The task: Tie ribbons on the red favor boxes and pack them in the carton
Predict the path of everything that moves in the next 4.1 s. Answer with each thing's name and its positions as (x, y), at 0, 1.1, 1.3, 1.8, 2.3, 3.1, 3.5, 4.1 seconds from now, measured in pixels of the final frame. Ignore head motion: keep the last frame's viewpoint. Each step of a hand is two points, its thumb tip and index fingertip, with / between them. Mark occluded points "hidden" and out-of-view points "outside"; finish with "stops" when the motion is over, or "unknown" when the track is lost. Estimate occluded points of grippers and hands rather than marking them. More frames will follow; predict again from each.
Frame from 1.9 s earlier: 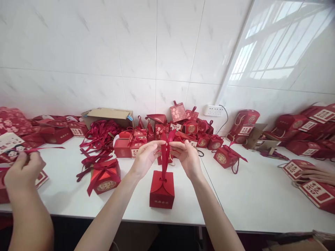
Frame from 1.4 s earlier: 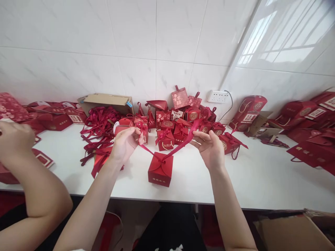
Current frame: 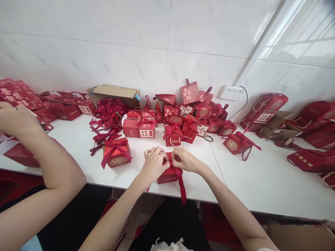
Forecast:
red satin ribbon: (175, 166) (175, 166) (174, 164) (173, 157) (171, 155) (168, 154) (169, 153) (170, 134)
left hand: (165, 161)/(166, 163) (169, 162)/(170, 163) (168, 158)/(168, 160) (158, 151)/(158, 149) (144, 139)/(146, 142) (148, 127)/(148, 129) (156, 120)/(154, 127) (163, 124)/(161, 121)
right hand: (173, 161)/(174, 162) (179, 166)/(185, 164) (177, 161)/(186, 163) (189, 156)/(188, 165) (206, 151)/(205, 156) (215, 142)/(213, 143) (198, 141)/(197, 141) (180, 127)/(178, 129)

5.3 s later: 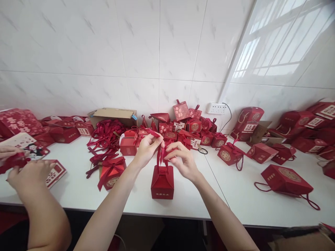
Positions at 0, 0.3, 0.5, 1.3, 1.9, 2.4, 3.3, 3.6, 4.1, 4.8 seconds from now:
red favor box: (162, 183) (163, 183) (163, 183) (165, 181) (167, 180) (166, 183) (167, 183) (167, 184) (167, 184) (170, 193)
red satin ribbon: (162, 150) (165, 152) (165, 154) (167, 172) (168, 174) (167, 177) (167, 180) (167, 181) (167, 181) (170, 189)
left hand: (165, 137)/(162, 140) (168, 147)/(169, 148) (164, 149)/(169, 151) (135, 169)/(135, 167) (159, 173)/(156, 177) (160, 179)/(153, 185) (157, 183)/(150, 188) (156, 182)/(149, 188) (157, 181)/(149, 189) (160, 189)/(154, 198)
right hand: (167, 156)/(165, 157) (162, 154)/(165, 150) (165, 153)/(164, 150) (207, 169)/(212, 163) (180, 174)/(182, 180) (176, 173)/(180, 182) (178, 181)/(181, 186) (178, 181)/(181, 187) (178, 181)/(180, 187) (181, 190)/(184, 198)

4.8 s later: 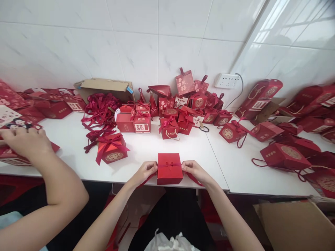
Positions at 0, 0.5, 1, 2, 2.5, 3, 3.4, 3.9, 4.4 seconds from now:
left hand: (159, 165)/(153, 172) (161, 168)/(155, 173) (162, 165)/(162, 162) (163, 160)/(159, 163) (159, 158)/(160, 164) (169, 153)/(169, 155) (164, 163)/(167, 164) (168, 163)/(171, 165) (167, 158)/(172, 166)
right hand: (180, 166)/(183, 173) (182, 168)/(185, 172) (172, 158)/(169, 162) (173, 160)/(167, 162) (171, 160)/(166, 161) (170, 162)/(175, 158) (171, 162)/(175, 162) (174, 161)/(174, 163) (176, 163)/(174, 163)

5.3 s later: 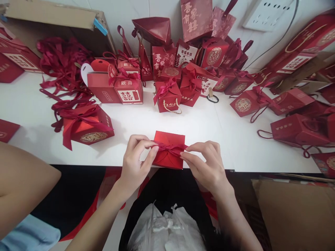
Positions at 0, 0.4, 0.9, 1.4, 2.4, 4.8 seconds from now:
red favor box: (169, 150) (169, 150) (169, 151) (167, 151) (168, 160) (178, 154)
red satin ribbon: (169, 149) (169, 148) (168, 150) (167, 149) (171, 154) (182, 153)
left hand: (154, 146)/(156, 148) (158, 154)/(157, 159) (154, 151)/(153, 159) (152, 147)/(150, 156) (166, 155)/(172, 157) (159, 152)/(154, 141)
right hand: (186, 155)/(184, 155) (176, 153)/(183, 163) (177, 152)/(186, 159) (181, 153)/(189, 157) (187, 145)/(184, 148) (220, 149)/(210, 159)

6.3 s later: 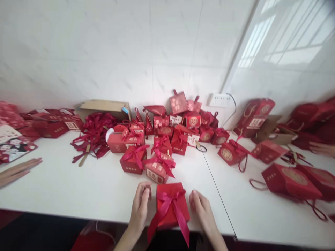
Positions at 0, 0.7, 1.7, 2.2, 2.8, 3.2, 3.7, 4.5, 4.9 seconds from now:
red favor box: (172, 206) (172, 206) (173, 211) (174, 208) (176, 205) (177, 206) (177, 208) (177, 210) (177, 210)
red satin ribbon: (171, 202) (171, 202) (176, 199) (176, 197) (175, 195) (177, 197) (175, 200) stops
left hand: (148, 187)/(151, 188) (151, 189)/(153, 191) (169, 195)/(170, 190) (169, 197)/(171, 192) (168, 192)/(167, 188) (168, 192)/(166, 188) (169, 195)/(164, 195) (169, 203)/(165, 195) (169, 200)/(165, 199)
right hand: (192, 189)/(195, 205) (190, 192)/(193, 205) (174, 223)/(169, 222) (180, 223)/(175, 222) (178, 224)/(173, 225) (178, 228)/(172, 228) (178, 232)/(171, 232) stops

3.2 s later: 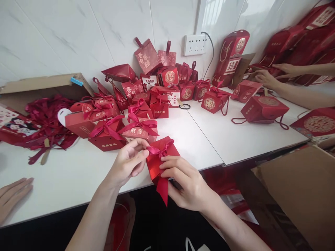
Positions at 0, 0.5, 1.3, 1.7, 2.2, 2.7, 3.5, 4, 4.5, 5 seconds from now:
red favor box: (163, 161) (162, 162) (163, 164) (163, 164) (160, 165) (161, 166) (165, 167) (166, 167) (227, 178) (300, 207)
red satin ribbon: (161, 153) (159, 155) (159, 156) (160, 156) (158, 156) (160, 159) (164, 161) (164, 162) (246, 196) hidden
left hand: (149, 150)/(147, 149) (149, 152)/(146, 156) (151, 159)/(148, 155) (151, 157)/(149, 159) (136, 147)/(132, 155) (146, 155)/(142, 168) (146, 156)/(145, 170) (147, 152)/(147, 157) (251, 230)/(268, 248) unknown
right hand: (167, 179)/(160, 181) (168, 182)/(160, 185) (166, 181)/(161, 183) (167, 182)/(161, 185) (181, 143)/(183, 157) (168, 147)/(178, 156) (178, 148)/(184, 158) (172, 185)/(175, 138) (211, 199)/(283, 149) (258, 215)/outside

